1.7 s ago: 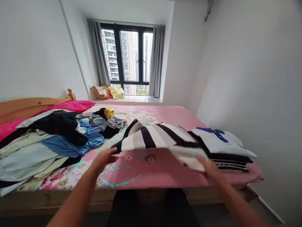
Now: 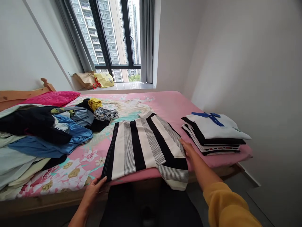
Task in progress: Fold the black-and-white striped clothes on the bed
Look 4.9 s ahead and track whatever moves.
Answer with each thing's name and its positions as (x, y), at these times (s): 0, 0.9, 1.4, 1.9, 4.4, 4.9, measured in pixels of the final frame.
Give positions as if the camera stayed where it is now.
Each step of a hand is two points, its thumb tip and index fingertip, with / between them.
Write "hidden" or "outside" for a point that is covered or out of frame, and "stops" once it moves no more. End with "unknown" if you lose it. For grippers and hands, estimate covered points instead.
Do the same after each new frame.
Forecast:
black-and-white striped shirt: (145, 148) (146, 147) (146, 146) (147, 146) (145, 136) (140, 143)
left hand: (109, 177)/(105, 176) (153, 193)/(150, 187) (171, 169)/(174, 170) (164, 179)/(169, 169) unknown
right hand: (179, 139)/(177, 144) (187, 173)/(184, 173) (186, 171)/(186, 174) (188, 174)/(189, 177) (114, 129)/(115, 128) (111, 128)/(112, 124)

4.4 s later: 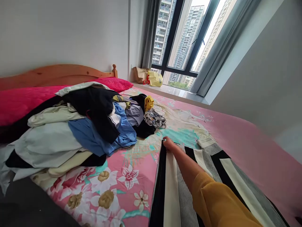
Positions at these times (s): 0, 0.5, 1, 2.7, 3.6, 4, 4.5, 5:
black-and-white striped shirt: (210, 180) (197, 186) (198, 208) outside outside (222, 218) (218, 220) (219, 216)
right hand: (162, 139)/(163, 138) (160, 137)/(162, 131) (232, 187)/(229, 178) unknown

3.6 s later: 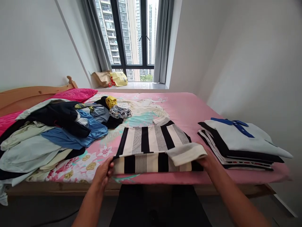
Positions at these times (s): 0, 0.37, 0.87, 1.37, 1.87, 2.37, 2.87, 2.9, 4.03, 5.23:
left hand: (114, 156)/(112, 163) (113, 164)/(112, 165) (116, 164)/(114, 161) unknown
right hand: (194, 142)/(192, 145) (199, 153)/(199, 153) (200, 156)/(200, 155) (198, 157)/(197, 153) (189, 165)/(189, 156) (183, 156)/(179, 151) (185, 156)/(180, 151) (185, 156)/(180, 151) (168, 137)/(167, 135) (170, 118)/(168, 116)

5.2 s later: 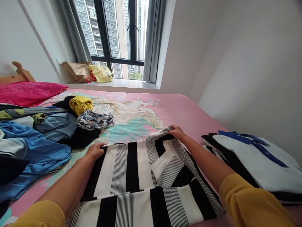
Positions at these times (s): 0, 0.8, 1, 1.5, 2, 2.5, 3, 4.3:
black-and-white striped shirt: (144, 183) (148, 214) (145, 218) outside outside stops
left hand: (102, 151)/(108, 147) (89, 192)/(96, 187) (85, 199)/(96, 190) (107, 195)/(116, 180) (114, 196)/(113, 179) (114, 197)/(112, 179) (115, 201)/(112, 183) (74, 224)/(76, 206)
right hand: (169, 133)/(166, 129) (190, 179)/(187, 177) (201, 194)/(197, 191) (179, 186)/(172, 176) (163, 183)/(164, 168) (166, 159)/(172, 148) (156, 187)/(160, 170) (147, 194)/(147, 179)

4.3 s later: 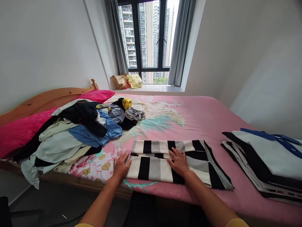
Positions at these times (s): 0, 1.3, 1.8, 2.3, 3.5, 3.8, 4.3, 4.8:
black-and-white striped shirt: (175, 163) (174, 163) (170, 160) hidden (202, 156) (199, 157) (195, 160) (195, 160)
left hand: (130, 160)/(129, 153) (131, 153)/(130, 159) (137, 147)/(135, 153) unknown
right hand: (169, 158)/(169, 151) (172, 148)/(172, 143) (235, 172)/(232, 168) (239, 172)/(235, 167) (244, 172)/(239, 167) (243, 171)/(239, 167) (242, 172)/(238, 167) (241, 175)/(237, 170)

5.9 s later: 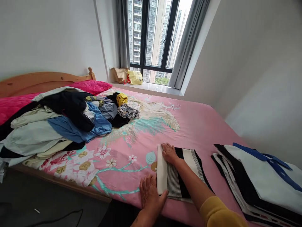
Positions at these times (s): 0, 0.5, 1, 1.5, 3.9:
black-and-white striped shirt: (182, 173) (178, 166) (156, 154) (157, 160) (158, 177)
left hand: (165, 190)/(156, 176) (159, 167)/(160, 164) (135, 170)/(140, 169) (133, 181)/(134, 179) (141, 149)/(135, 155)
right hand: (164, 152)/(160, 145) (172, 136)/(171, 135) (183, 168)/(179, 166) (185, 183)/(181, 176) (179, 155)/(179, 162)

